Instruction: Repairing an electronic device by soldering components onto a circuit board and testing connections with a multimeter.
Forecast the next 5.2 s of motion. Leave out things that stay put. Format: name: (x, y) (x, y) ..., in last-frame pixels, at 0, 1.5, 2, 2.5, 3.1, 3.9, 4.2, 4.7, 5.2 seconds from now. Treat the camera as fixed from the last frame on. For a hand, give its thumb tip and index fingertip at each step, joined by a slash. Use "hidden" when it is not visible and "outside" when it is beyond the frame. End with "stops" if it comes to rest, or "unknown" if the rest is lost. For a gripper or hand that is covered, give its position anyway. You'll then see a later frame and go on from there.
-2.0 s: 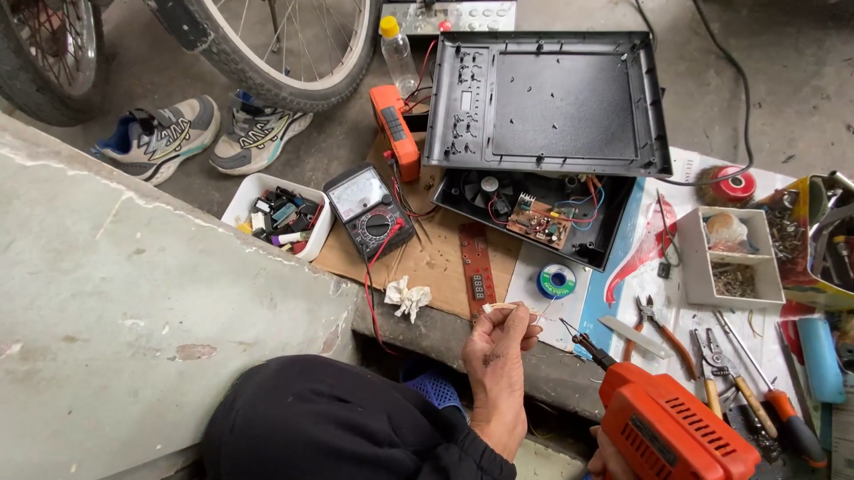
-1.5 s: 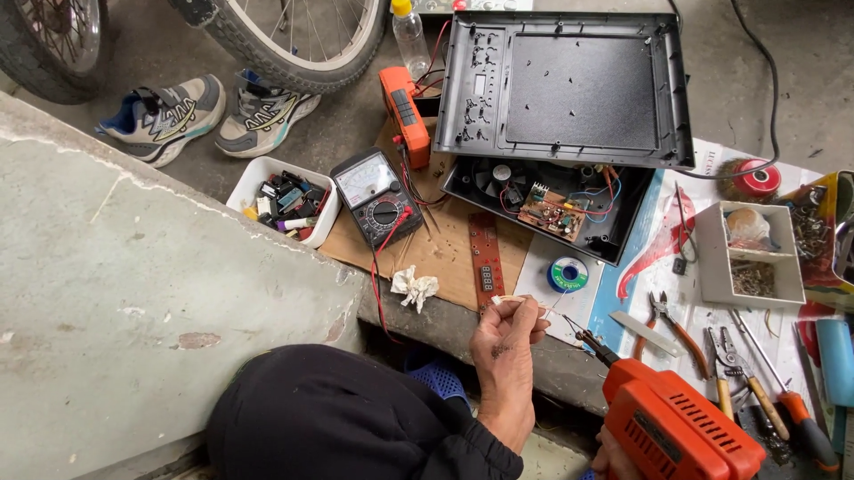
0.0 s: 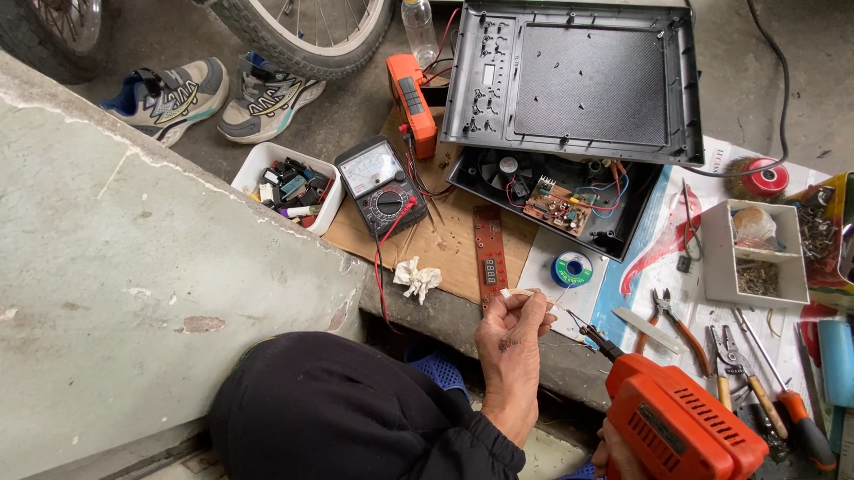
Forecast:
orange soldering gun: (675, 420) hidden hidden hidden outside (808, 439) (718, 440) (707, 443) (708, 436)
left hand: (539, 296)/(535, 301) (543, 296)/(539, 302) (544, 297)/(540, 303) (543, 298)/(536, 302) (555, 298)/(553, 302) stops

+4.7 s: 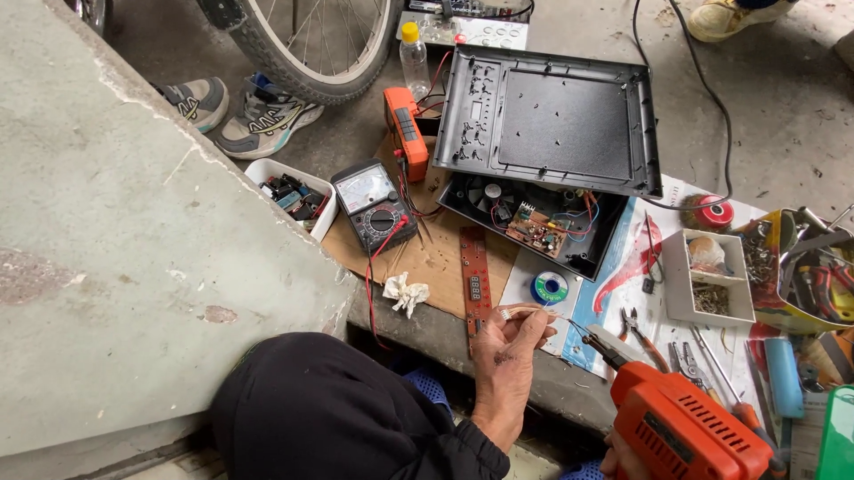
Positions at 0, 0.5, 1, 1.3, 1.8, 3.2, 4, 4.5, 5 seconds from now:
orange soldering gun: (681, 425) (682, 423) (689, 422) (710, 425) (742, 430) outside outside stops
short white ribbon cable with connector: (527, 309) (527, 308) (531, 306) (531, 307) (536, 306) (480, 304) hidden hidden (631, 397)
left hand: (542, 313)/(540, 311) (543, 313)/(541, 312) (545, 312)/(544, 311) (545, 312)/(545, 311) (554, 312)/(555, 311) (497, 304)/(500, 316) unknown
right hand: (614, 433)/(614, 467) (613, 437)/(618, 449) (623, 434)/(651, 411) (635, 405)/(662, 383) (679, 415)/(649, 423) outside outside unknown

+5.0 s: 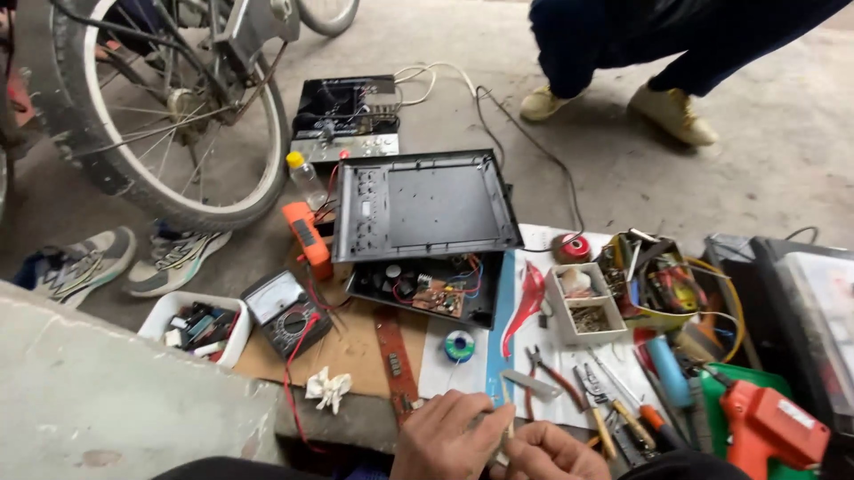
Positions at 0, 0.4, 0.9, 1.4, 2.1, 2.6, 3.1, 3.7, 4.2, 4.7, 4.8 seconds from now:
short white ribbon cable with connector: (507, 424) (480, 440) (470, 463) (463, 468) (466, 466) (464, 469) (462, 468) (481, 458) (471, 459) (476, 471) (478, 474)
left hand: (502, 413)/(509, 410) (466, 414)/(473, 419) (466, 436)/(461, 452) (455, 427)/(453, 443) (454, 425)/(455, 430) (448, 421)/(452, 432) (438, 409)/(439, 423) (468, 433)/(468, 451) (470, 443)/(467, 452) (474, 447)/(472, 461) (476, 452)/(478, 461)
right hand: (510, 441)/(503, 447) (484, 468)/(485, 476) (468, 463)/outside (462, 475)/outside (469, 467)/outside (467, 471)/outside (462, 474)/outside (489, 461)/(474, 465) (473, 464)/(460, 465) (503, 439)/(490, 435) (503, 438)/(488, 435)

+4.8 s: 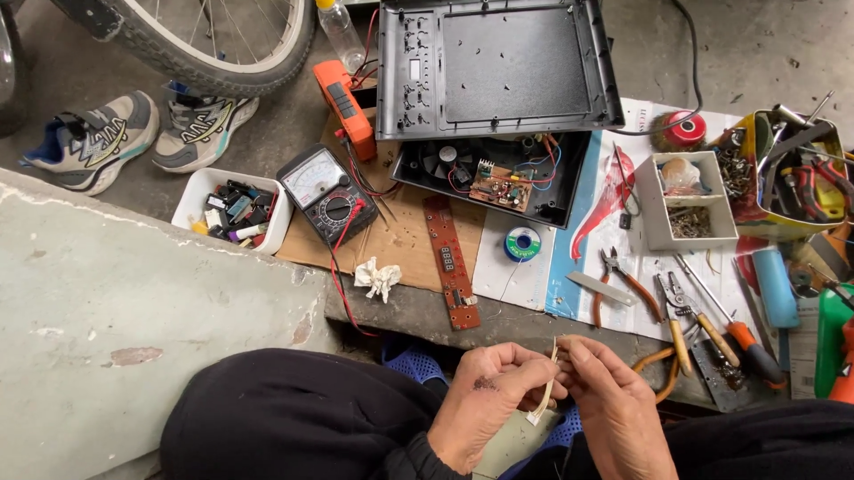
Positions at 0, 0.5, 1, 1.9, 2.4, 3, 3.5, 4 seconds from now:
short white ribbon cable with connector: (548, 381) (553, 384) (550, 375) (554, 366) (556, 363) (564, 330) (605, 334) (587, 261)
left hand: (555, 363)/(555, 372) (562, 364)/(558, 377) (559, 364)/(554, 377) (555, 361)/(554, 372) (556, 365)/(553, 376) (565, 341)/(563, 336) (600, 328)/(601, 326) (600, 256)/(597, 257)
right hand: (577, 346)/(557, 341) (576, 351)/(562, 351) (576, 352)/(563, 353) (574, 360)/(561, 355) (600, 350)/(571, 343) (604, 335)/(599, 336) (686, 347)/(667, 342) outside

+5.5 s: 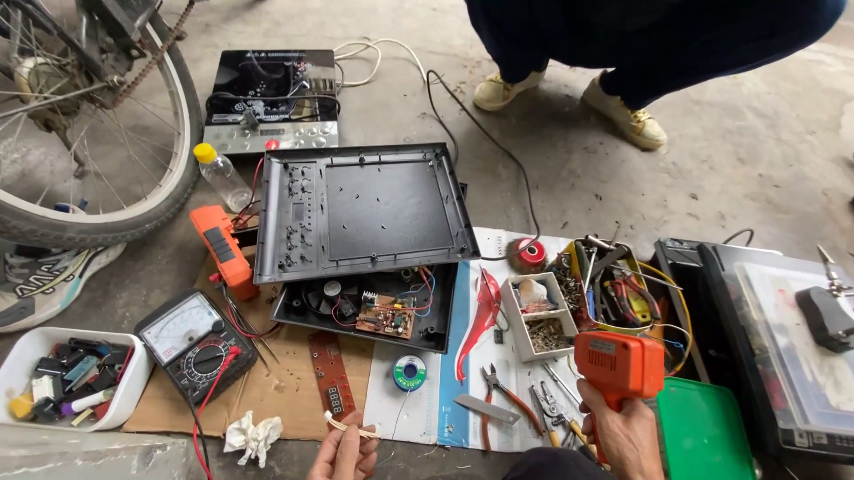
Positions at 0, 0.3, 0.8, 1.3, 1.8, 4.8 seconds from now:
orange soldering gun: (618, 365) (611, 366) (614, 363) (614, 360) (613, 361) (590, 460)
short white ribbon cable with connector: (351, 428) (353, 429) (355, 426) (356, 428) (362, 423) (405, 409)
left hand: (351, 428)/(361, 417) (355, 427)/(365, 416) (356, 426)/(367, 415) (356, 426)/(371, 419) (367, 424)/(366, 414) (401, 417)/(409, 408)
right hand: (583, 385)/(583, 395) (579, 385)/(577, 405) (578, 382)/(578, 398) (578, 378)/(580, 386) (577, 380)/(576, 392) (541, 479)/(551, 437)

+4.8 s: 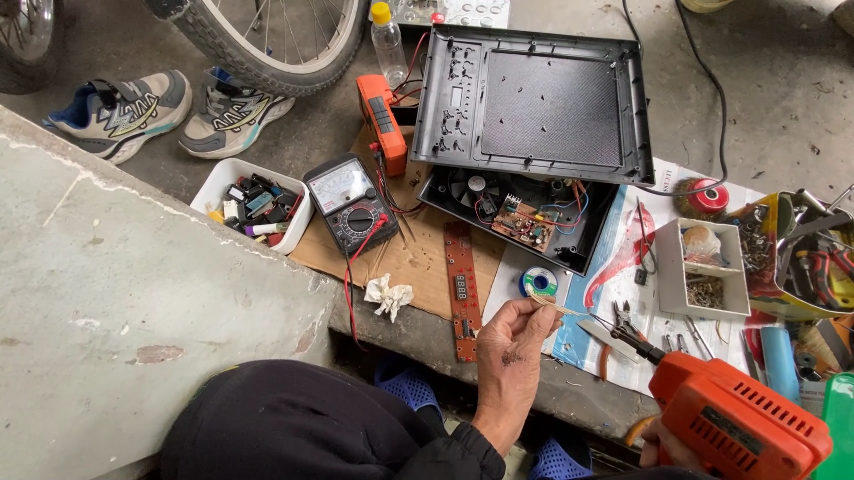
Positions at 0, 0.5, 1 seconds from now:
right hand: (662, 416)/(680, 383) (669, 410)/(690, 386) (695, 405)/(728, 383)

